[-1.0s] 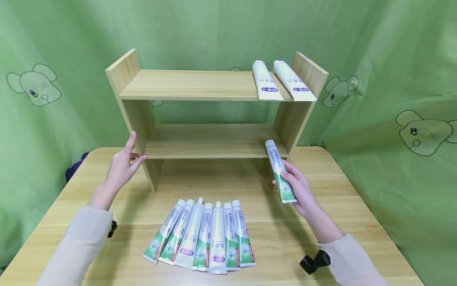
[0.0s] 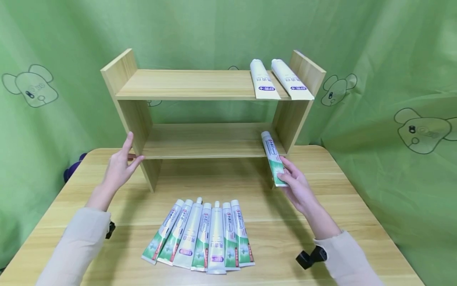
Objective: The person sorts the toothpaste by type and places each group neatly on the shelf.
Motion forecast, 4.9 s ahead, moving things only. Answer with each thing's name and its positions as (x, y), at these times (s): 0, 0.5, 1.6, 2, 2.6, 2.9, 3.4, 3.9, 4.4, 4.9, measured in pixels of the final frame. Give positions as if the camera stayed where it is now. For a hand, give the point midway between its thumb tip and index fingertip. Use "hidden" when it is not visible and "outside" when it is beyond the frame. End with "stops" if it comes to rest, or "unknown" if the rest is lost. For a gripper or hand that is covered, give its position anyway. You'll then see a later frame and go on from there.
green and white toothpaste tube: (274, 159) (275, 152) (273, 147) (272, 144) (272, 142) (272, 140) stops
right hand: (288, 165) (288, 158) (292, 161) (291, 160) (290, 159) (290, 157) stops

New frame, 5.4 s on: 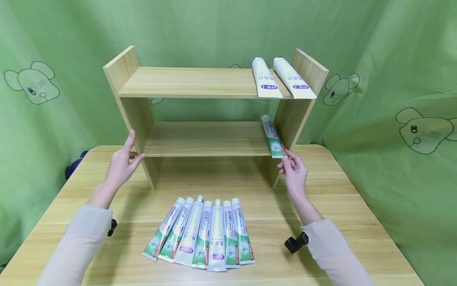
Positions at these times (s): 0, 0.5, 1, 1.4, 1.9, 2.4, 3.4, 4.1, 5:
right hand: (294, 154) (296, 155) (297, 161) (293, 164) (285, 172) (280, 179) (265, 198) (258, 206) (248, 212)

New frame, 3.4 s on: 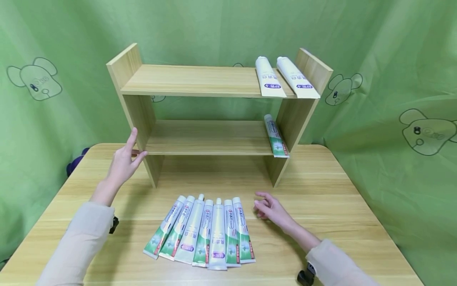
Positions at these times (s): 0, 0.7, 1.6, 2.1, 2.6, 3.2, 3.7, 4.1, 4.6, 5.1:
green and white toothpaste tube: (243, 230) (243, 230) (243, 229) (244, 230) (246, 231) (249, 229) (251, 220) (254, 209) (256, 201) (254, 193)
right hand: (266, 197) (259, 205) (250, 212) (249, 214) (249, 214) (253, 213) (256, 203) (260, 198) (265, 193) (265, 189)

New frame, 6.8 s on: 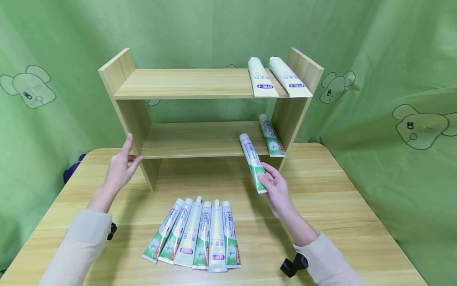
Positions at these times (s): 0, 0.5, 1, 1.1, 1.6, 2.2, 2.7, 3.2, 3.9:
green and white toothpaste tube: (253, 164) (254, 158) (256, 150) (255, 149) (252, 146) (253, 143) (253, 141) stops
right hand: (271, 169) (269, 172) (273, 164) (272, 163) (269, 164) (269, 160) (271, 158) stops

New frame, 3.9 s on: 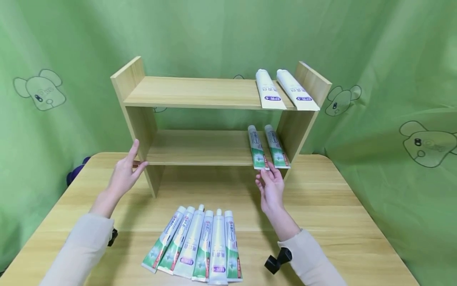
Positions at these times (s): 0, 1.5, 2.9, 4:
green and white toothpaste tube: (232, 245) (232, 245) (232, 244) (241, 229)
right hand: (276, 165) (256, 200) (243, 227) (247, 219)

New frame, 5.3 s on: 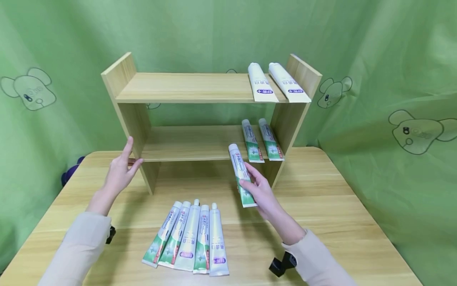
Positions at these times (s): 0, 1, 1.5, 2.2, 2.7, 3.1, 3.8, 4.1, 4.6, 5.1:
green and white toothpaste tube: (243, 176) (236, 163) (236, 159) (239, 153) (238, 149) (237, 148) (234, 143) stops
right hand: (254, 171) (248, 161) (249, 159) (251, 158) (252, 161) (250, 160) (251, 159) (251, 158) (251, 157) (253, 165)

